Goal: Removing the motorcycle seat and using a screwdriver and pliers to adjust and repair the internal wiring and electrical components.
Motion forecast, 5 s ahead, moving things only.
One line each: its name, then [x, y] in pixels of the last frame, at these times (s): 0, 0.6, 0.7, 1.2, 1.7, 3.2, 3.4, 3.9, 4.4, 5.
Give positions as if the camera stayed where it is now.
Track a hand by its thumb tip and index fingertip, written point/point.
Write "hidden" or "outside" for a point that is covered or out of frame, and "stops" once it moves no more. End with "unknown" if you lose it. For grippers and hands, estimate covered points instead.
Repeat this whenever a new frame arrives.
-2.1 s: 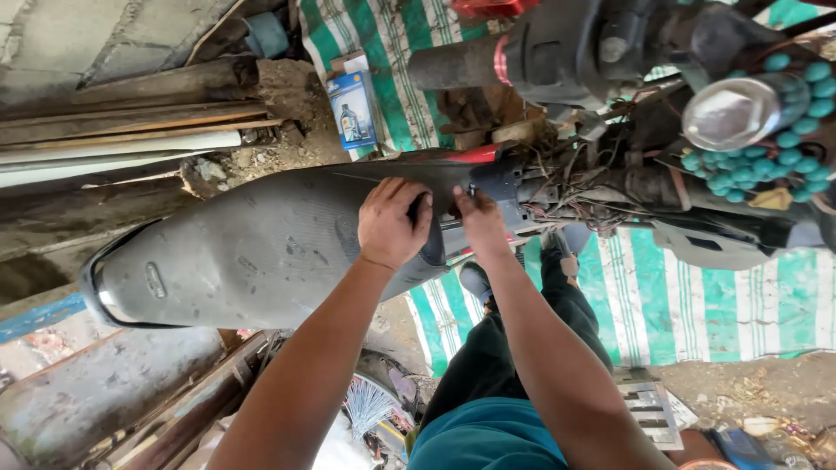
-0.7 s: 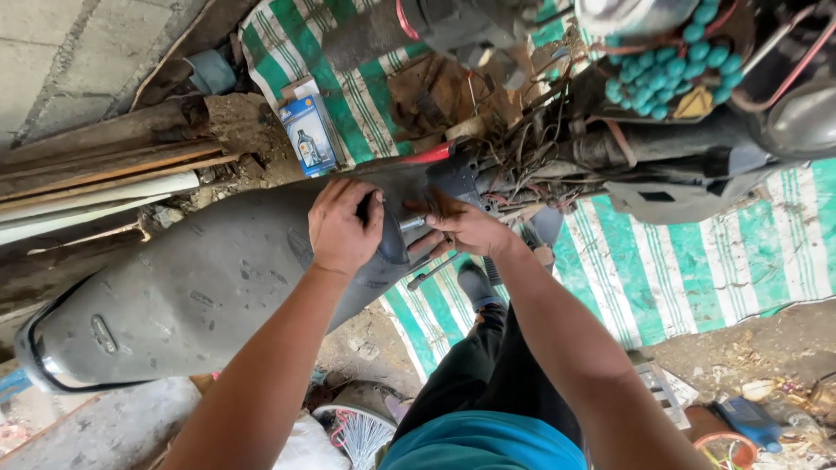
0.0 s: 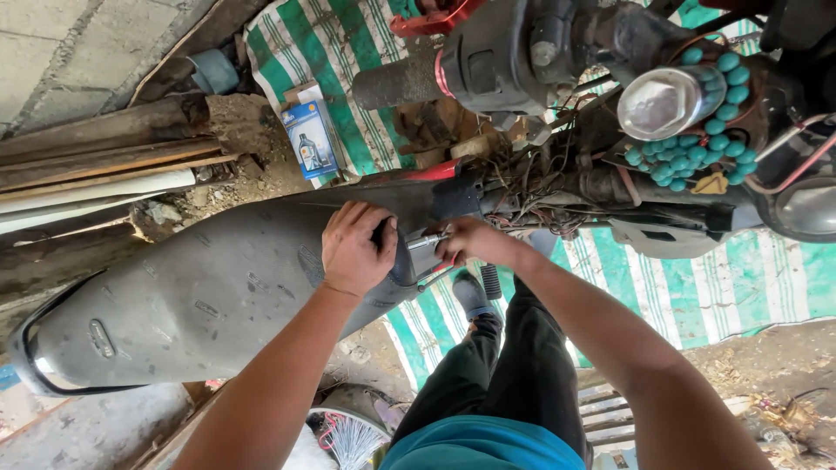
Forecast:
metal T-handle socket wrench: [431, 240] [425, 236] [433, 236] [428, 236] [427, 244] [427, 245] [437, 248] [419, 252] stops
right hand: [440, 252]/[431, 235] [428, 240]/[439, 247] [430, 244]/[439, 242] [451, 248]/[412, 230] [434, 226]/[430, 233] [430, 237]/[420, 245] [480, 184]/[416, 240] [427, 264]/[412, 250] [428, 263]/[425, 248] [427, 255]/[422, 249]

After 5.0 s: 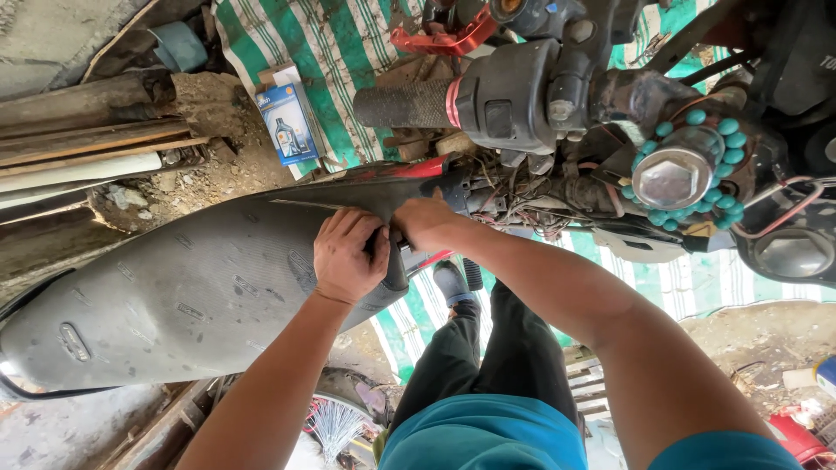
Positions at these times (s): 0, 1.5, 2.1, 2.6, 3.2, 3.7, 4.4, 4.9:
metal T-handle socket wrench: [404, 244] [418, 256] [408, 248] [425, 256] [424, 256] [424, 256] [422, 244] [422, 245]
right hand: [414, 249]/[409, 244] [401, 241]/[400, 250] [397, 251]/[395, 243] [395, 249]/[395, 242] [395, 250]/[395, 240] [399, 245]/[397, 239] [393, 253]/[392, 237] [399, 253]/[398, 245]

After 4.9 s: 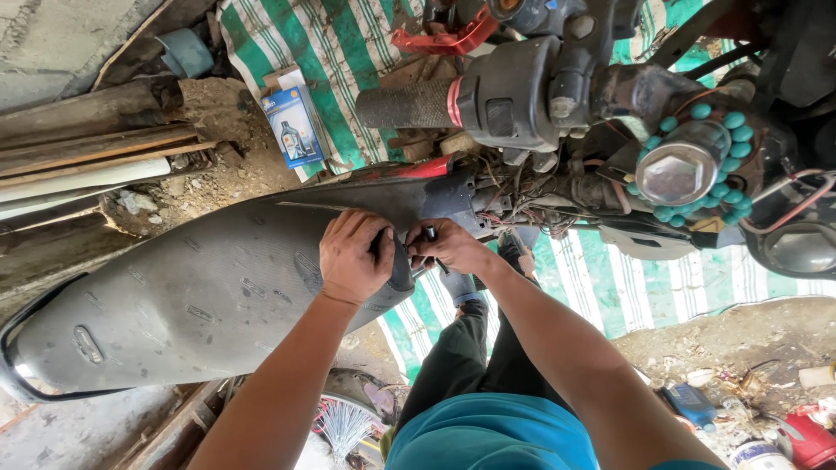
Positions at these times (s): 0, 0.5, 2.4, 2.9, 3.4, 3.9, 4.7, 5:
metal T-handle socket wrench: [430, 243] [428, 245] outside outside outside outside outside outside
dark gray motorcycle seat: [206, 291] [203, 292] [214, 307] stops
right hand: [407, 251]/[406, 243] [405, 255]/[404, 242] outside outside outside outside outside outside

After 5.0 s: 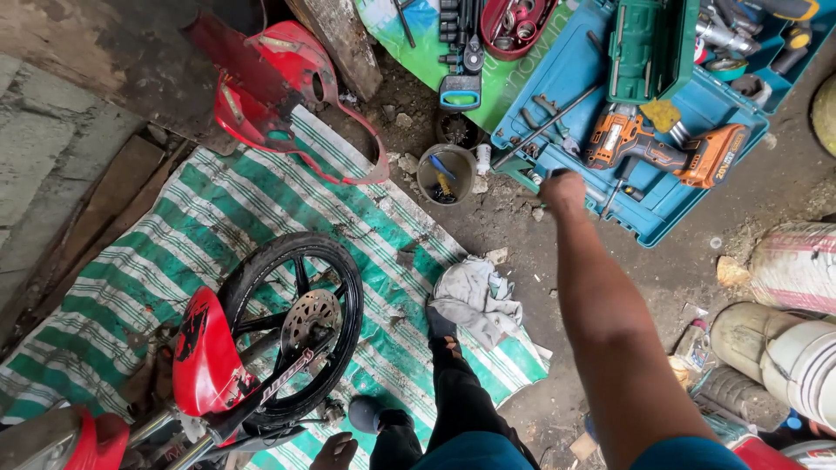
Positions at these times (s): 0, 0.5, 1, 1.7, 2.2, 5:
left hand: [356, 436]/[352, 434] [342, 467]/[341, 462] outside outside outside outside
right hand: [547, 184]/[552, 186] [484, 283]/[483, 283] [399, 369]/[409, 355] outside outside outside

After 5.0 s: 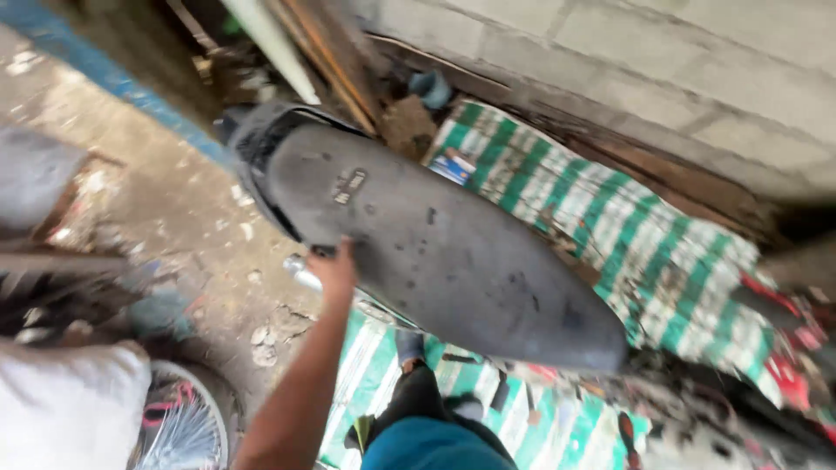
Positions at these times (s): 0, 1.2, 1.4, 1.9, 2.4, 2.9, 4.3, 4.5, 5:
dark gray motorcycle seat: [444, 255] [742, 391] [835, 434] [691, 420] stops
black and orange screwdriver: [627, 433] outside outside outside [483, 375] [460, 394] [473, 338] [475, 340] [476, 346]
right hand: [619, 433]/[611, 446] outside outside [522, 458]/[538, 458] [470, 377]/[487, 362] [449, 411]/[468, 392] [465, 344]/[478, 337] [466, 359]/[473, 334] [477, 359]/[494, 356]

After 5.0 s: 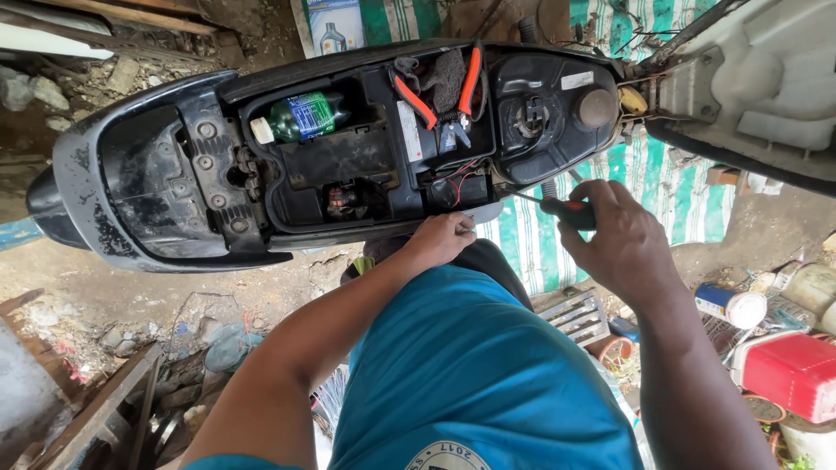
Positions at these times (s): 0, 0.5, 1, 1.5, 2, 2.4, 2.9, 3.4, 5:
black and orange screwdriver: [554, 208] [566, 215] [574, 217] [577, 216] [633, 239] [617, 236] [648, 208] [580, 42] [566, 35]
left hand: [474, 236]/[473, 225] [502, 201]/[511, 186] [495, 199]/[505, 185] [498, 198]/[501, 184] [496, 204]/[493, 190] [496, 193]/[482, 175] [494, 190]/[477, 166] [501, 191]/[483, 160] [497, 166]/[494, 167]
right hand: [565, 222]/[578, 203] [584, 234]/[591, 198] [590, 243]/[596, 207] [605, 246]/[585, 222] [677, 268]/[675, 246] [670, 269]/[654, 249] [685, 227]/[685, 208] [599, 47]/[613, 28] [595, 32]/outside

